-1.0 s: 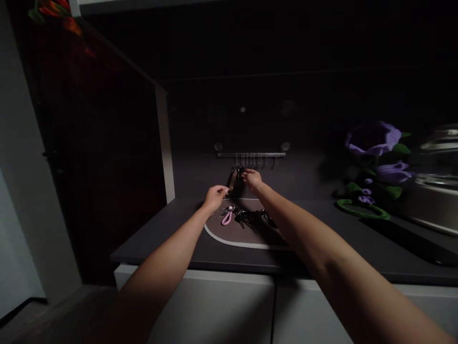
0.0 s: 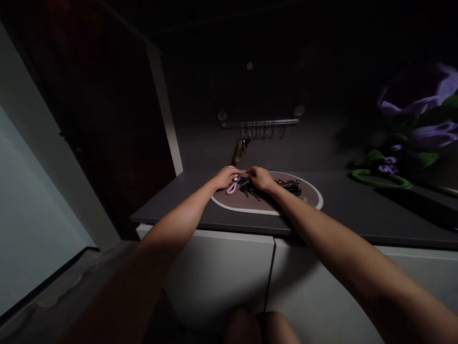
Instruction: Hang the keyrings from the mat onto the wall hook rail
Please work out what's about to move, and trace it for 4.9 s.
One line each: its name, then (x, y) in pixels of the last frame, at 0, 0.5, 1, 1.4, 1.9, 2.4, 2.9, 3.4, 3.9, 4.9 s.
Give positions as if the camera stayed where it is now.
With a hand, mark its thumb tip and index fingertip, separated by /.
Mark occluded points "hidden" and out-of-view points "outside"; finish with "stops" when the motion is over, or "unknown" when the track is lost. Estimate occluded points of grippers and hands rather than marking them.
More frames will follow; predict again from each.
keyring with pink loop strap: (233, 185) (232, 184) (238, 183) (240, 179) (240, 176) (242, 175) (246, 169) (252, 150) (251, 144) hidden
left hand: (237, 176)/(243, 175) (235, 176)/(238, 178) (234, 168)/(238, 171) (236, 163)/(238, 162) (237, 159)/(237, 158) (239, 158)/(238, 156) (239, 158)/(238, 157) (240, 160)/(238, 161) stops
right hand: (250, 176)/(246, 174) (247, 175)/(244, 174) (245, 174)/(242, 175) (242, 167)/(239, 168) (240, 165)/(240, 166) (242, 162)/(243, 163) (248, 157)/(249, 160) (256, 139)/(257, 144) (257, 132)/(254, 136) unknown

